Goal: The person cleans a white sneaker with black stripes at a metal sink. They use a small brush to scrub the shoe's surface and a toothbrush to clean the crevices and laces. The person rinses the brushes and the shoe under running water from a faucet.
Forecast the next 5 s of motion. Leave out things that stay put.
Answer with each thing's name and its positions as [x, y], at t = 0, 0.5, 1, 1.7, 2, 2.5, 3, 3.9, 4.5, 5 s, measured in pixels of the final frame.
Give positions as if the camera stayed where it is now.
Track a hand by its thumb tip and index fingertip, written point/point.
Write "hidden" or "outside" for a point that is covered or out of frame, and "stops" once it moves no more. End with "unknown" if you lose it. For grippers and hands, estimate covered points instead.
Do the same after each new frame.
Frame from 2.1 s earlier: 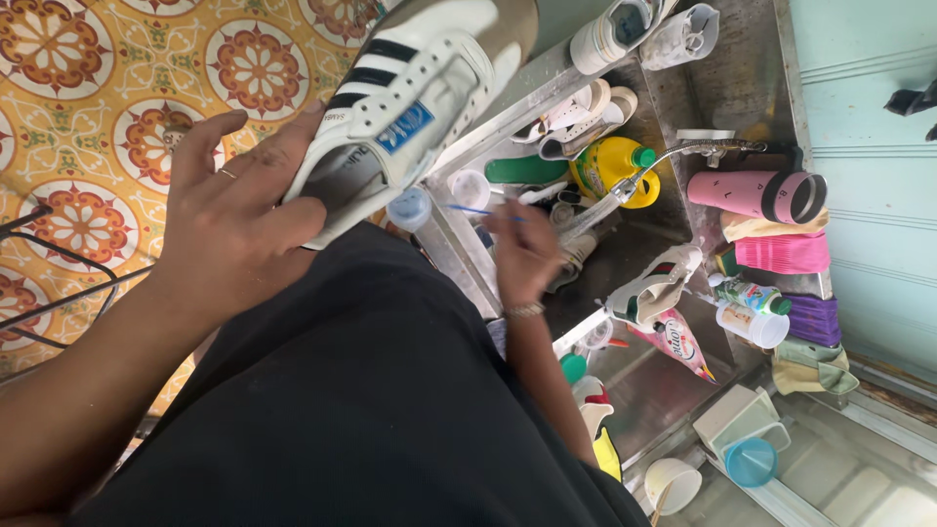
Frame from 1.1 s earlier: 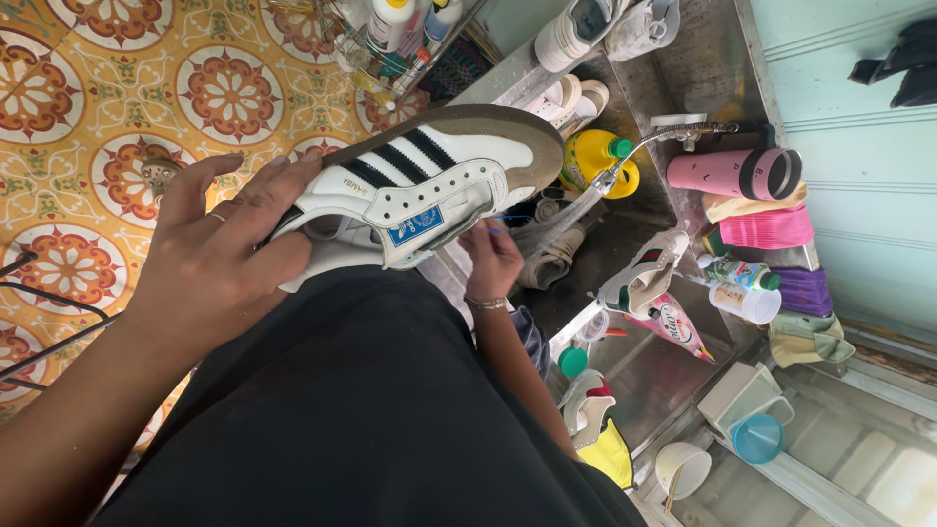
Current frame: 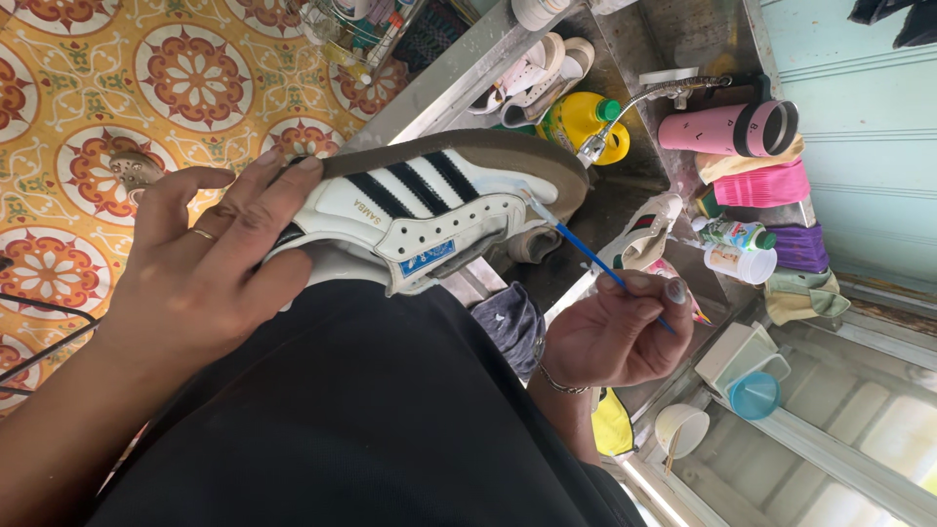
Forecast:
white sneaker with black stripes: [425, 205] [423, 206] [412, 192] [257, 112] [265, 115] [326, 106] [393, 132] [395, 131] [397, 128] [394, 121]
small blue-handled brush: [590, 256] [610, 261] [545, 255] [379, 202] [380, 207] [502, 215] [585, 213] [588, 205] [574, 217] [555, 227]
left hand: [293, 241]/[266, 265] [295, 238]/[275, 257] [301, 235]/[276, 250] [239, 215]/[186, 233] [252, 251]/[193, 250] [264, 226]/[218, 243] [288, 231]/[241, 259] [286, 232]/[239, 261] [294, 231]/[241, 261] [298, 228]/[243, 262]
right hand: [655, 310]/[678, 292] [679, 313]/[689, 292] [618, 283]/[623, 261] [387, 204]/[383, 189] [380, 208]/[376, 193] [576, 232]/[572, 215] [662, 286]/[663, 259] [656, 280]/[678, 254] [625, 298]/[656, 278] [598, 308]/[617, 287]

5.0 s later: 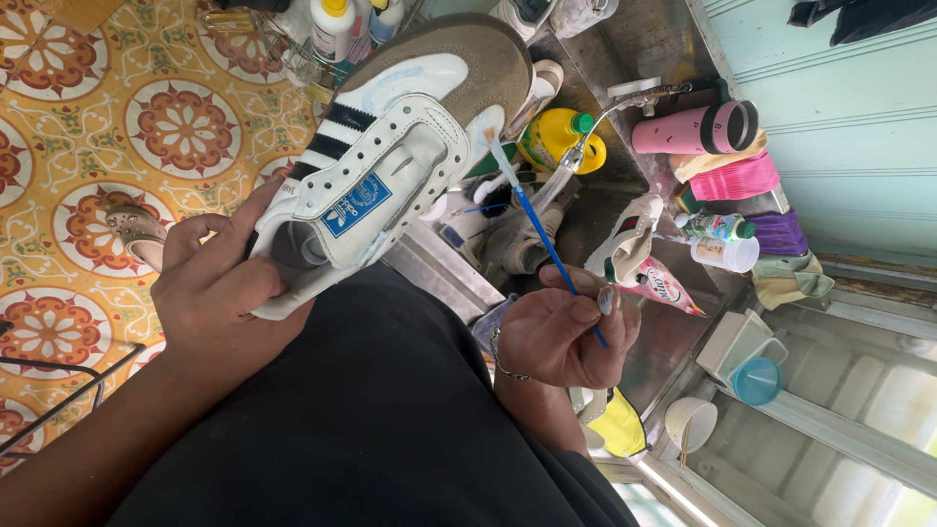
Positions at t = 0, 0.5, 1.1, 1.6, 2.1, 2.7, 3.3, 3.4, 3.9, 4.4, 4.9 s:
white sneaker with black stripes: [389, 158] [380, 151] [381, 149] [398, 147] [372, 108] [495, 170] [574, 334] [567, 336] [537, 352] stops
small blue-handled brush: [545, 237] [522, 257] [532, 248] [514, 283] [571, 246] [620, 390] [648, 473] [646, 470] [651, 448] [603, 343] [559, 342]
left hand: [309, 262]/[262, 299] [321, 257]/[267, 288] [321, 260]/[267, 293] [319, 261]/[283, 280] [341, 203]/[312, 189] [450, 226]/[443, 212] [545, 377]/[550, 357] [539, 384]/[549, 365] [570, 346]/[591, 322] outside outside
right hand: [592, 308]/[607, 286] [572, 327]/[591, 317] [581, 323]/[597, 306] [586, 337]/[600, 324] [623, 286]/[627, 266] [688, 444]/[678, 432] [667, 515]/[668, 506] [664, 508]/[665, 498] [674, 484]/[665, 475] [634, 372]/[628, 363] [605, 377]/[602, 360]

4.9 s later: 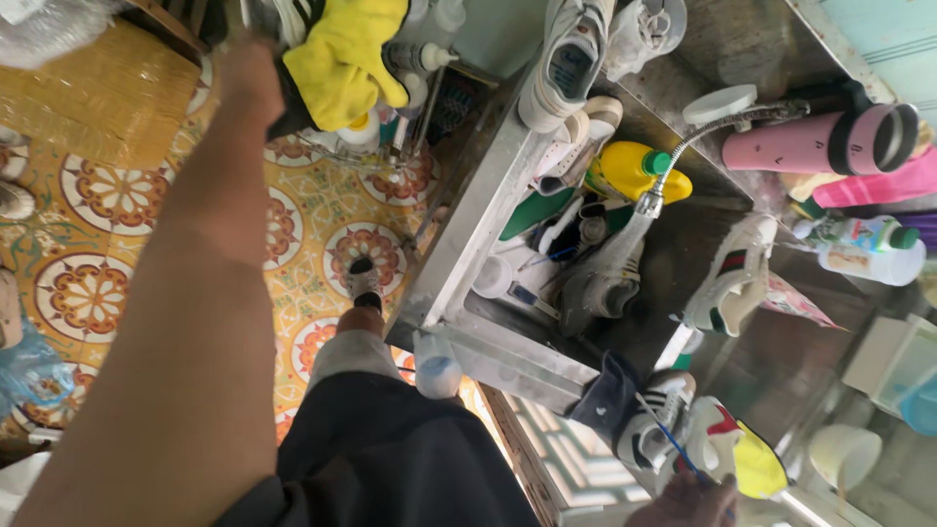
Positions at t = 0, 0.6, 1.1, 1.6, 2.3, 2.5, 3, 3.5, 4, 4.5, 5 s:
white sneaker with black stripes: [281, 21] [303, 213] [516, 413] [319, 486] [323, 489] [356, 499] outside outside outside outside [413, 516]
small blue-handled brush: [666, 435] [532, 381] [476, 374] [464, 384] [450, 344] [512, 347] [625, 483] [605, 506] [611, 501] [616, 482] [578, 357]
left hand: [275, 82]/[276, 53] [332, 330]/[326, 276] [423, 511]/[414, 456] [348, 488]/[324, 471] outside/[325, 479] outside/[352, 497] outside/[465, 523] outside outside outside outside/[397, 477]
right hand: [736, 485]/[725, 457] [572, 389]/[574, 373] [509, 373]/[511, 361] [482, 379]/[483, 369] [465, 336]/[467, 324] [559, 344]/[554, 339] [746, 514]/[735, 493] outside outside outside/[734, 519] [635, 372]/[626, 361]

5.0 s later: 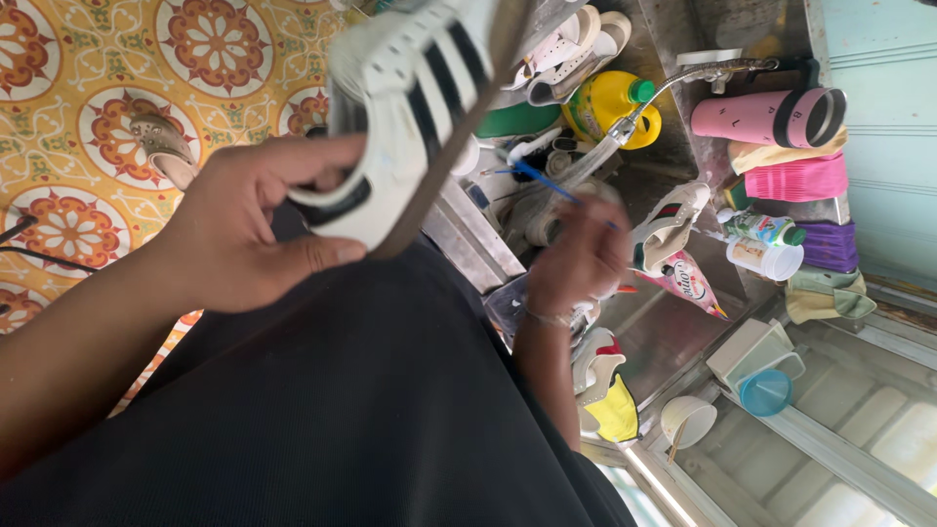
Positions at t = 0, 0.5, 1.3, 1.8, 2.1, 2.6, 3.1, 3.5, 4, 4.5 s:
white sneaker with black stripes: [410, 114] [363, 89] [403, 97] [465, 122] [481, 132] [477, 138] [469, 136] [402, 111] [305, 97] [336, 105]
small blue-handled brush: [553, 186] [514, 185] [467, 183] [574, 233] [583, 236] [575, 259] [579, 236] [569, 213] [498, 196] [450, 184]
left hand: [357, 246]/[378, 147] [328, 248]/[334, 149] [320, 261]/[345, 179] [345, 263]/[387, 205] [358, 270]/[403, 220] [364, 278]/[402, 216] [360, 284]/[400, 217] [358, 253]/[373, 148] [330, 222]/[312, 83] [342, 181]/[347, 138]
right hand: [601, 207]/[596, 199] [416, 187]/[411, 177] [486, 179]/[481, 172] [655, 269]/[653, 246] [666, 296]/[675, 278] [655, 316]/[671, 300] [653, 302]/[668, 287] [631, 258]/[631, 244] [416, 188]/[417, 175] [454, 175]/[454, 170]

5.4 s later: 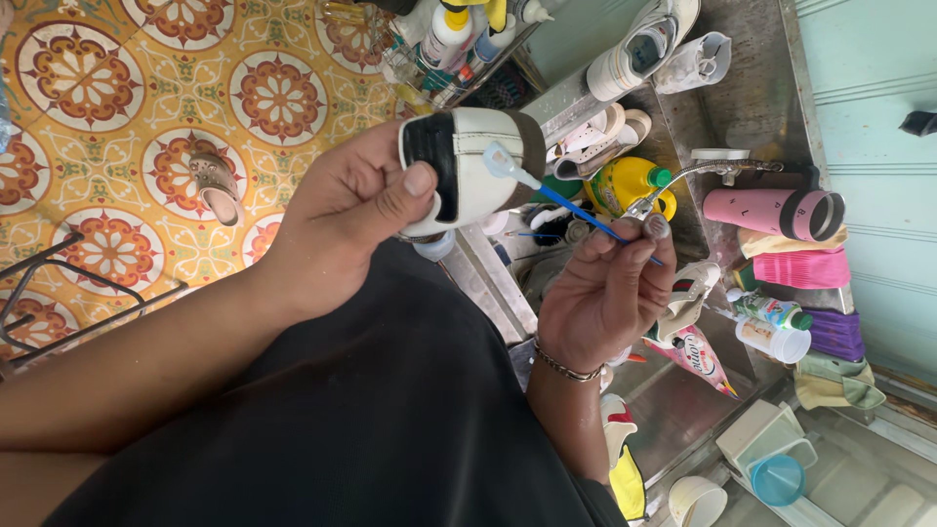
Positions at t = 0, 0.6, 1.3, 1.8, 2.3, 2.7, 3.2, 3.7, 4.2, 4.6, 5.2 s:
white sneaker with black stripes: [468, 164] [471, 172] [455, 142] [458, 128] [436, 117] [419, 110] [420, 99] [445, 109] [465, 120] [511, 150] [538, 170]
small blue-handled brush: [574, 209] [572, 227] [533, 221] [561, 224] [584, 197] [535, 214] [493, 229] [464, 239] [601, 252] [632, 271] [601, 249]
left hand: [423, 173]/[467, 153] [427, 194]/[476, 163] [378, 121]/[436, 105] [396, 152]/[451, 99] [334, 105]/[393, 66] outside/[244, 17] outside outside outside [268, 14]/[412, 17] [303, 48]/[460, 76]
right hand: [648, 252]/[649, 230] [656, 255]/[659, 236] [628, 239]/[625, 221] [654, 264]/[651, 245] [659, 235]/[650, 217] [493, 242]/[496, 237] [452, 243]/[454, 235] [488, 242]/[489, 242] [641, 276]/[641, 261] [703, 305]/[699, 281] [684, 278]/[688, 262]

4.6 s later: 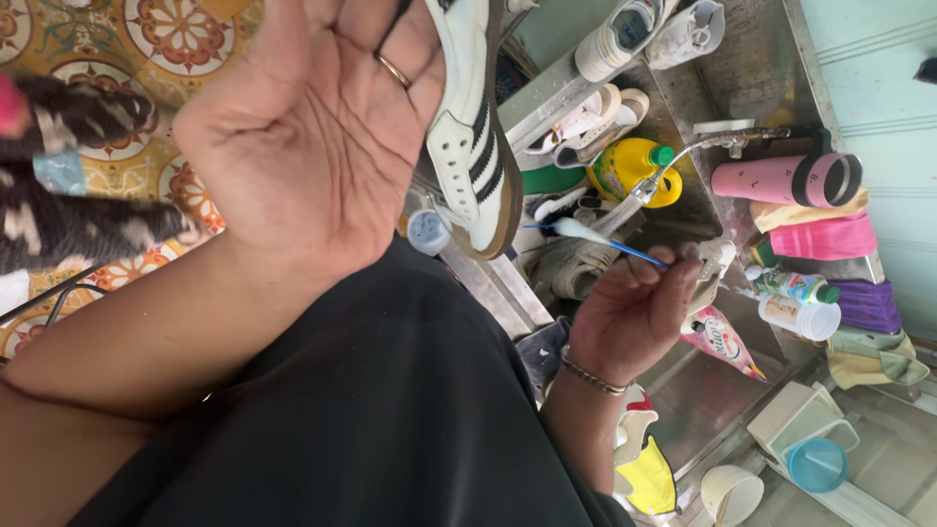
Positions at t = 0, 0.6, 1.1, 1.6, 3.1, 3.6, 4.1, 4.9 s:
white sneaker with black stripes: [471, 129] [496, 146] [479, 147] [321, 98] [451, 127] [482, 170] [483, 184] [462, 191]
small blue-handled brush: [622, 249] [584, 227] [544, 244] [522, 229] [558, 254] [582, 278] [578, 280] [576, 288]
left hand: [207, 8]/outside [239, 37]/[405, 54] [213, 45]/[385, 60] [172, 47]/[300, 66] [383, 213]/[392, 186] [395, 222]/[425, 202] [408, 227]/[437, 210] [395, 228]/[440, 210]
right hand: [697, 278]/[690, 254] [671, 250]/[673, 233] [623, 253]/[626, 238] [560, 231]/[561, 224] [594, 269]/[592, 262] [657, 313]/[657, 297] [651, 344]/[659, 330] [648, 364]/[667, 354]

